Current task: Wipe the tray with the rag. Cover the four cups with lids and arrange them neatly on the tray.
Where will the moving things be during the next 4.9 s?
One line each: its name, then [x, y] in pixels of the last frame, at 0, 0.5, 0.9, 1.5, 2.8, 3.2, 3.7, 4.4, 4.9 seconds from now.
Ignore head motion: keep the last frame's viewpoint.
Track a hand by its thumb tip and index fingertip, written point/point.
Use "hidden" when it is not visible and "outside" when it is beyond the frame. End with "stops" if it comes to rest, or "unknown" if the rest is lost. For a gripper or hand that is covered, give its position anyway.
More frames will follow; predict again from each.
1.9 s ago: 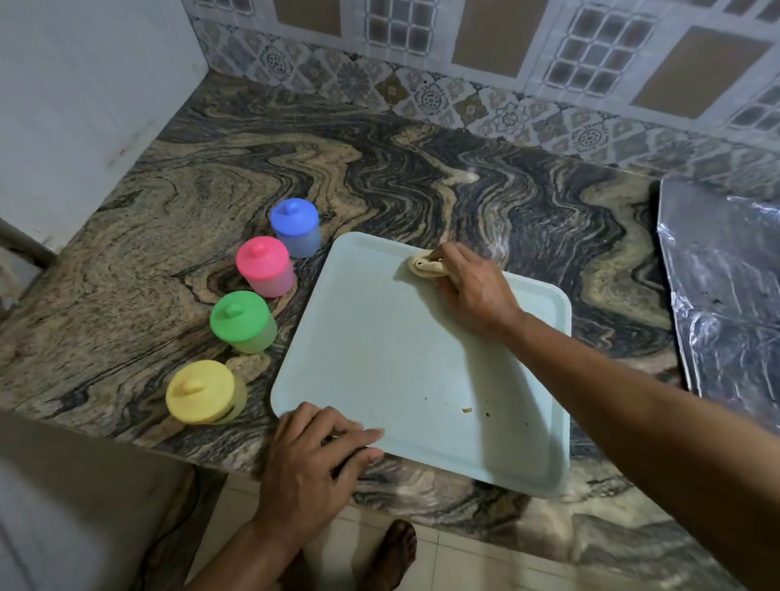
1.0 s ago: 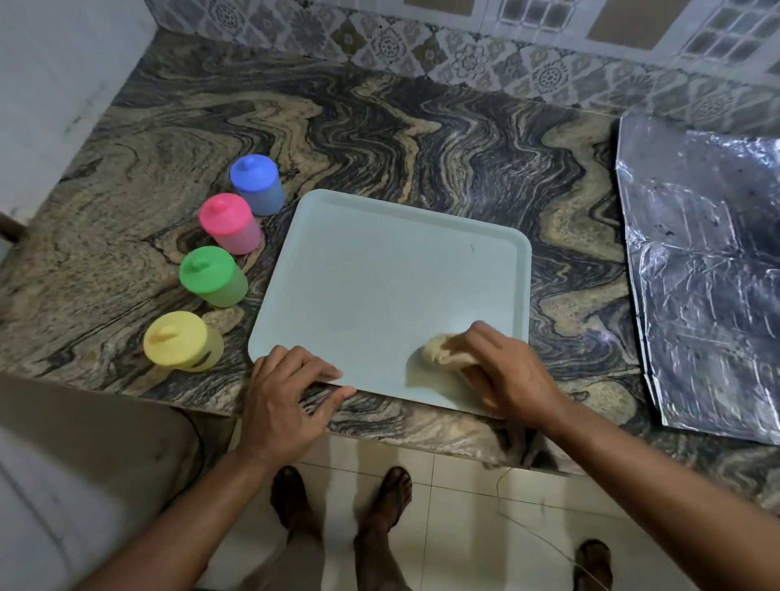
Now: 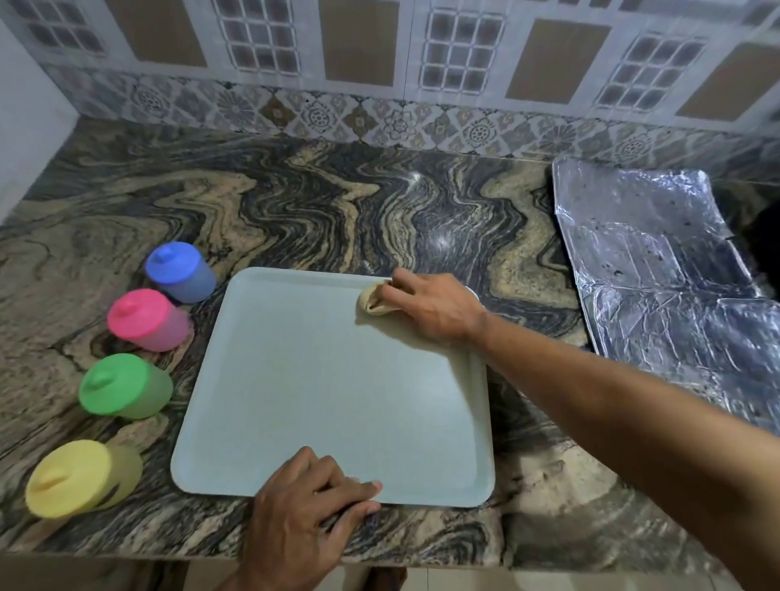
beige rag: [375, 301] [463, 309] [466, 409] [321, 315] [532, 397] [555, 444] stops
yellow cup: [104, 475] [104, 475] [104, 475] [104, 475] [104, 475] [104, 475] [104, 475] [134, 421] [359, 313]
yellow lid: [67, 478] [67, 478] [67, 478] [67, 478] [67, 478] [67, 478] [67, 478] [106, 411] [356, 297]
green lidded cup: [126, 386] [126, 386] [126, 386] [126, 386] [126, 386] [126, 386] [126, 386] [205, 361] [442, 312]
left hand: [379, 510]/[383, 490] [378, 512]/[379, 488] [377, 509]/[376, 487] [367, 513]/[350, 498] [316, 499]/[312, 473] [295, 506]/[296, 475] [99, 539]/[36, 489] [132, 443]/[106, 379] [362, 331]/[356, 276]
right hand: [397, 304]/[387, 291] [471, 313]/[472, 302] [476, 421]/[482, 417] [322, 325]/[330, 315] [521, 406]/[543, 402] [489, 412]/[512, 383] [146, 454]/[156, 389] [192, 399]/[212, 342] [429, 336]/[453, 297]

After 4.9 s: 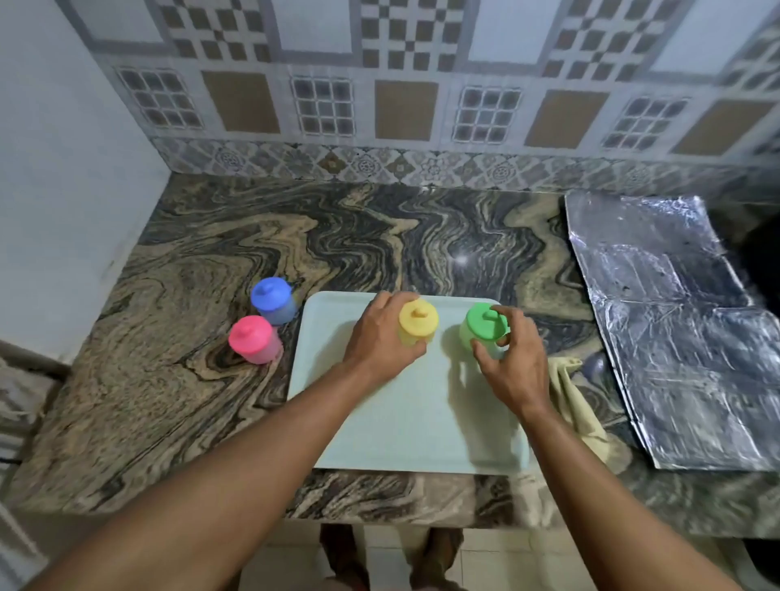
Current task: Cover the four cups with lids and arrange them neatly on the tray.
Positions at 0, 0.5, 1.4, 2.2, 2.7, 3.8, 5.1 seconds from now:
yellow cup: [417, 329] [438, 322] [439, 319] [439, 319] [439, 319] [435, 324] [443, 323]
yellow lid: [418, 317] [464, 340] [478, 374] [478, 347] [461, 309] [438, 313] [450, 311]
left hand: [424, 343]/[416, 300] [459, 347]/[444, 291] [460, 384]/[468, 375] [478, 371]/[474, 361] [439, 358]/[413, 316] [444, 342]/[425, 315] [446, 344]/[423, 302]
right hand: [475, 346]/[493, 315] [482, 340]/[498, 308] [500, 360]/[522, 319] [489, 362]/[496, 354] [474, 316]/[479, 309] [450, 313]/[446, 301] [441, 332]/[445, 285]

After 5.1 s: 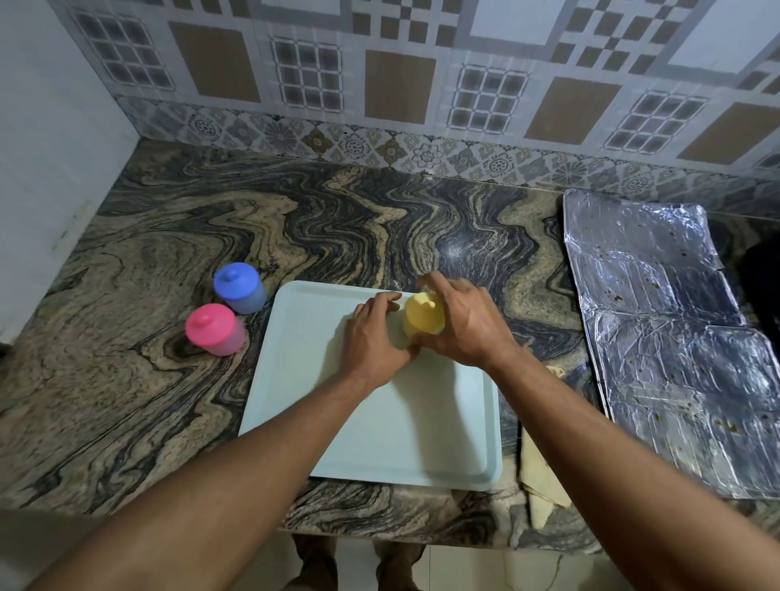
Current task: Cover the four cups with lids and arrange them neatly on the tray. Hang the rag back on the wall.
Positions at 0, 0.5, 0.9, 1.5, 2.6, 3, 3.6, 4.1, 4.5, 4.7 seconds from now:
beige rag: [541, 469] [541, 469] [541, 469] [541, 469] [541, 469] [541, 469] [541, 469] [541, 469] [600, 452] [606, 458]
pale green tray: [375, 383] [375, 383] [375, 383] [375, 383] [374, 385] [371, 314] [385, 244] stops
yellow cup: [418, 324] [420, 321] [420, 321] [420, 321] [419, 323] [416, 256] [422, 198] stops
yellow lid: [425, 312] [423, 310] [423, 310] [423, 310] [423, 309] [420, 239] [426, 181] stops
green lidded cup: [467, 325] [467, 325] [467, 325] [467, 325] [467, 324] [461, 258] [461, 199] stops
pink lidded cup: [216, 329] [215, 331] [207, 327] [295, 304] [299, 307] [303, 235] [327, 180] stops
blue lidded cup: [240, 288] [240, 288] [229, 285] [349, 306] [353, 310] [351, 239] [369, 183] stops
left hand: [420, 347]/[398, 300] [239, 343]/[209, 314] [225, 345]/[202, 308] [303, 329]/[294, 283] [252, 410]/[251, 388] [255, 327]/[258, 311] [289, 254]/[288, 243] [337, 253]/[336, 240] [513, 359]/[510, 352] [540, 373]/[532, 380]
right hand: [414, 334]/[422, 284] [265, 300]/[266, 258] [226, 302]/[227, 260] [343, 326]/[353, 290] [486, 423]/[489, 404] [479, 348]/[479, 333] [481, 267]/[482, 260] [528, 252]/[533, 255] [539, 383]/[554, 393] [557, 402]/[556, 406]

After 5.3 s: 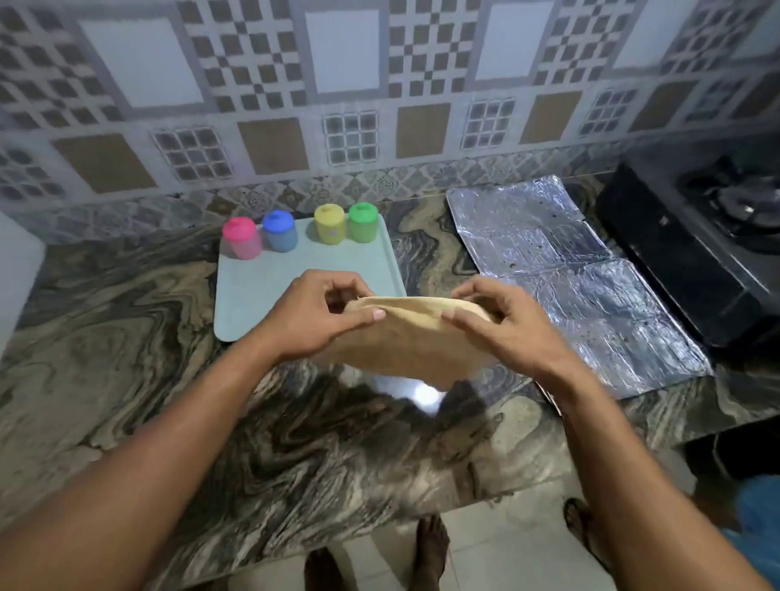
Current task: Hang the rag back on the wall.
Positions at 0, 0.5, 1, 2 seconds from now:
beige rag: [408, 339] [122, 355] outside outside
left hand: [381, 313]/[374, 313] [72, 270]/[75, 301] outside unknown
right hand: [446, 312]/[447, 312] [183, 269]/[177, 261] outside outside

